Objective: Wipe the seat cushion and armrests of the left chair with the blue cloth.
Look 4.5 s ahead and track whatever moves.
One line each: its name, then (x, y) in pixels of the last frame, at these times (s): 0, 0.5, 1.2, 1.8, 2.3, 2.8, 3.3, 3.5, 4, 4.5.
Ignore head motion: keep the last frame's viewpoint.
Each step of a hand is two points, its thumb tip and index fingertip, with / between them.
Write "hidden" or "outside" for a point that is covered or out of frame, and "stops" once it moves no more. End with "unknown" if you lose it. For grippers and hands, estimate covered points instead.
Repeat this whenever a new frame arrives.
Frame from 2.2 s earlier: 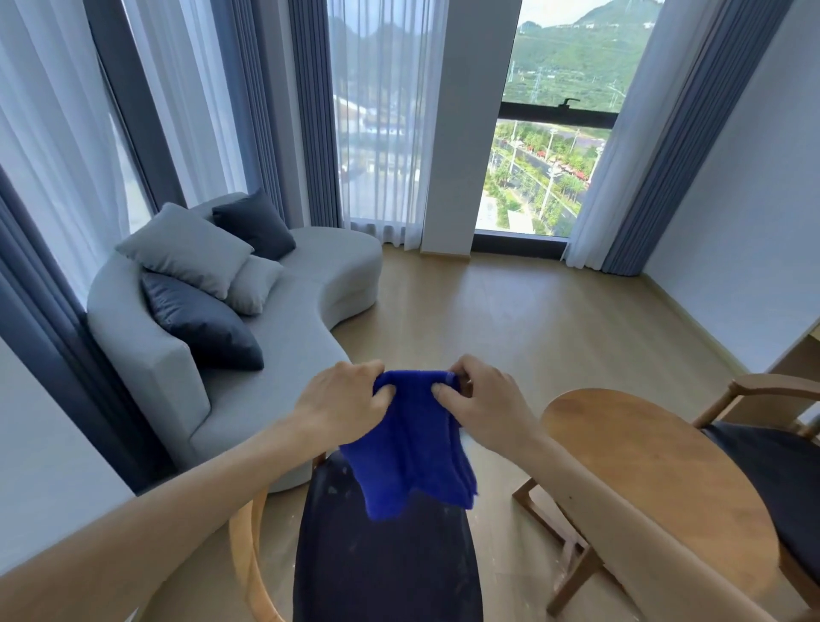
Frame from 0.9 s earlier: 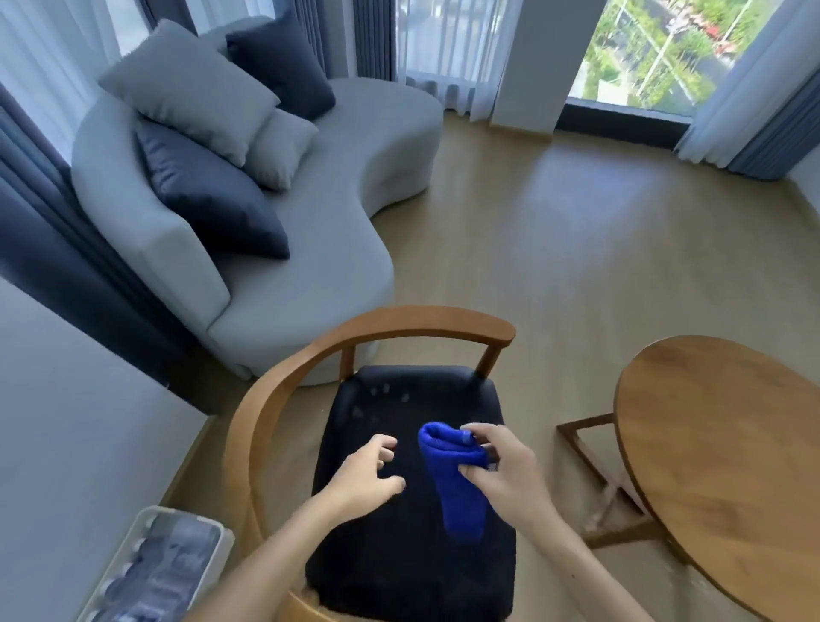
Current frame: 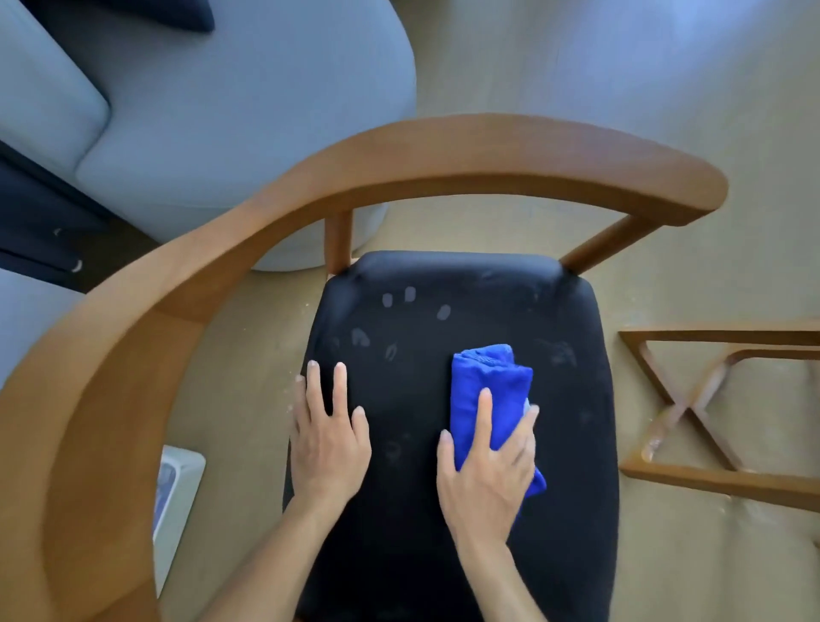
blue cloth: (493, 408) (404, 274) (496, 277) (539, 423) (570, 414) (544, 284) (441, 463) (453, 296) (411, 523) (348, 609)
left hand: (356, 411)/(335, 368) (319, 395)/(325, 365) (361, 361)/(341, 328) (426, 423)/(401, 352) (429, 417)/(405, 342) (355, 394)/(374, 358) (331, 397)/(359, 358) (315, 396)/(344, 349) (321, 400)/(347, 352) (371, 388)/(365, 353)
right hand: (447, 434)/(483, 397) (383, 303)/(382, 272) (497, 298)/(487, 268) (571, 439)/(535, 426) (574, 449)/(560, 415) (533, 301)/(538, 267) (476, 468)/(441, 468) (448, 326)/(435, 288) (448, 517)/(415, 524) outside

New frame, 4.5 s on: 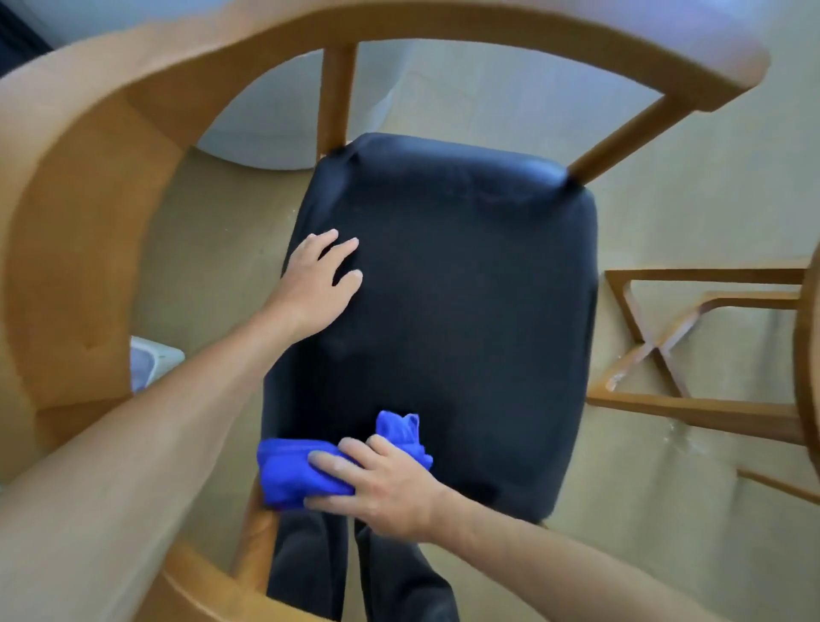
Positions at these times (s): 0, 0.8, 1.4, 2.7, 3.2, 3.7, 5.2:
blue cloth: (320, 467) (539, 441) (536, 344) outside (306, 41) (146, 14) (162, 565)
left hand: (355, 267)/(351, 236) (381, 344)/(363, 251) (379, 337)/(366, 250) (715, 51)/(707, 12) outside (229, 70)/(174, 18) (101, 256)/(123, 172)
right hand: (360, 491)/(320, 495) (568, 481)/(542, 463) (550, 397)/(526, 365) outside outside outside outside/(143, 553)

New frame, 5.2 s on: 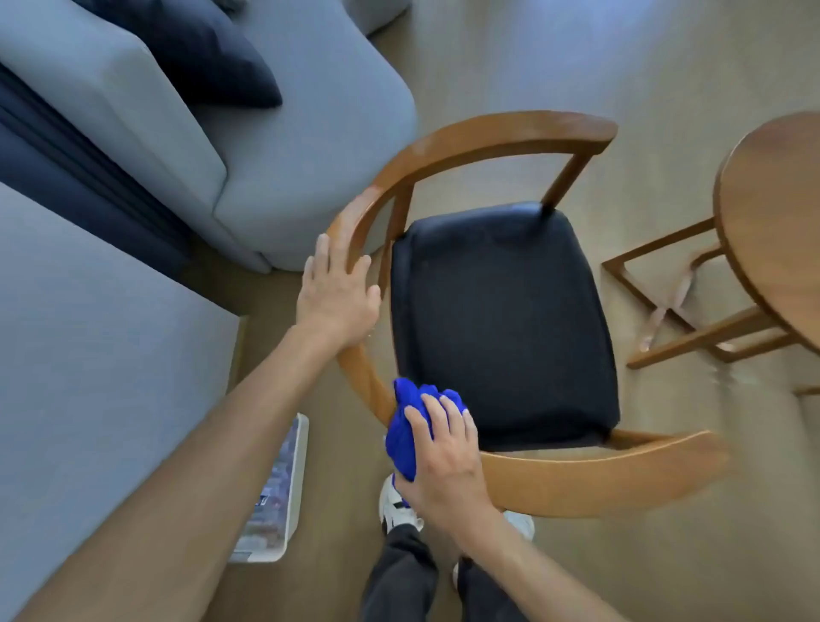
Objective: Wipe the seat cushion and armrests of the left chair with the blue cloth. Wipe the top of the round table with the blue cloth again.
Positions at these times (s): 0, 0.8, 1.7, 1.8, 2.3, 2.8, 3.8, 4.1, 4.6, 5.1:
blue cloth: (418, 421) (577, 449) (804, 421) outside outside outside outside outside (751, 151) outside
left hand: (375, 283)/(365, 255) (462, 416)/(449, 424) (680, 407)/(653, 403) (816, 388)/(807, 406) outside outside (796, 247)/(763, 226) (792, 234)/(760, 218) (801, 224)/(766, 212) (804, 224)/(766, 212)
right hand: (395, 475)/(408, 417) (576, 480)/(568, 458) (809, 407)/(800, 383) outside outside outside outside outside (759, 171)/(741, 159) outside

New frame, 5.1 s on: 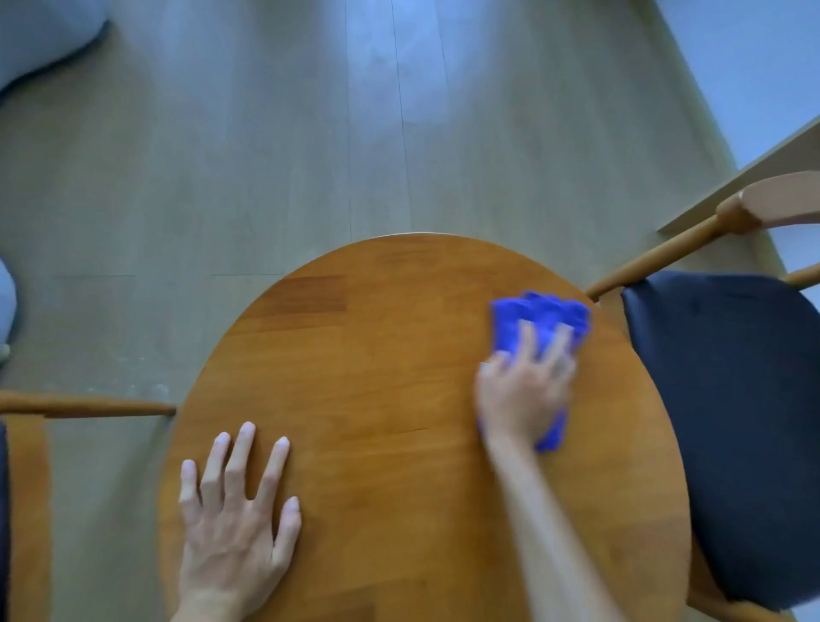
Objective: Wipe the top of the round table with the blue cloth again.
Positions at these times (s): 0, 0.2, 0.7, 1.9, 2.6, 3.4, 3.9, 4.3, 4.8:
blue cloth: (538, 344) (286, 376) (407, 371) (178, 560) (488, 573) (498, 515) (561, 400) (448, 391) (365, 473)
left hand: (294, 488)/(277, 440) (272, 488)/(257, 440) (469, 429)/(443, 370) (233, 595)/(212, 527) (319, 558)/(302, 498) (314, 549)/(295, 489) stops
right hand: (505, 363)/(527, 332) (244, 412)/(252, 364) (549, 409)/(555, 378) (559, 413)/(561, 374) (429, 607)/(461, 538) (466, 544)/(484, 480) (528, 398)/(570, 368) (428, 411)/(433, 355) (343, 523)/(338, 461)

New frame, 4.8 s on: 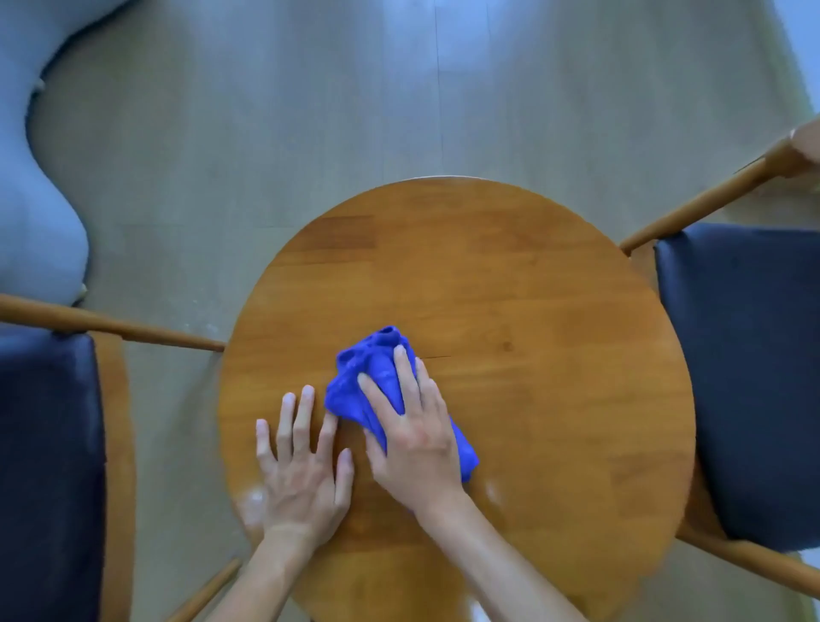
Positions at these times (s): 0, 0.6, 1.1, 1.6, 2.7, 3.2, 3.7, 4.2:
blue cloth: (388, 389) (406, 423) (397, 509) hidden hidden hidden hidden hidden
left hand: (342, 449)/(326, 403) (343, 453)/(333, 403) (361, 527)/(374, 498) unknown
right hand: (369, 428)/(365, 377) (385, 451)/(398, 393) (437, 524)/(418, 464) unknown

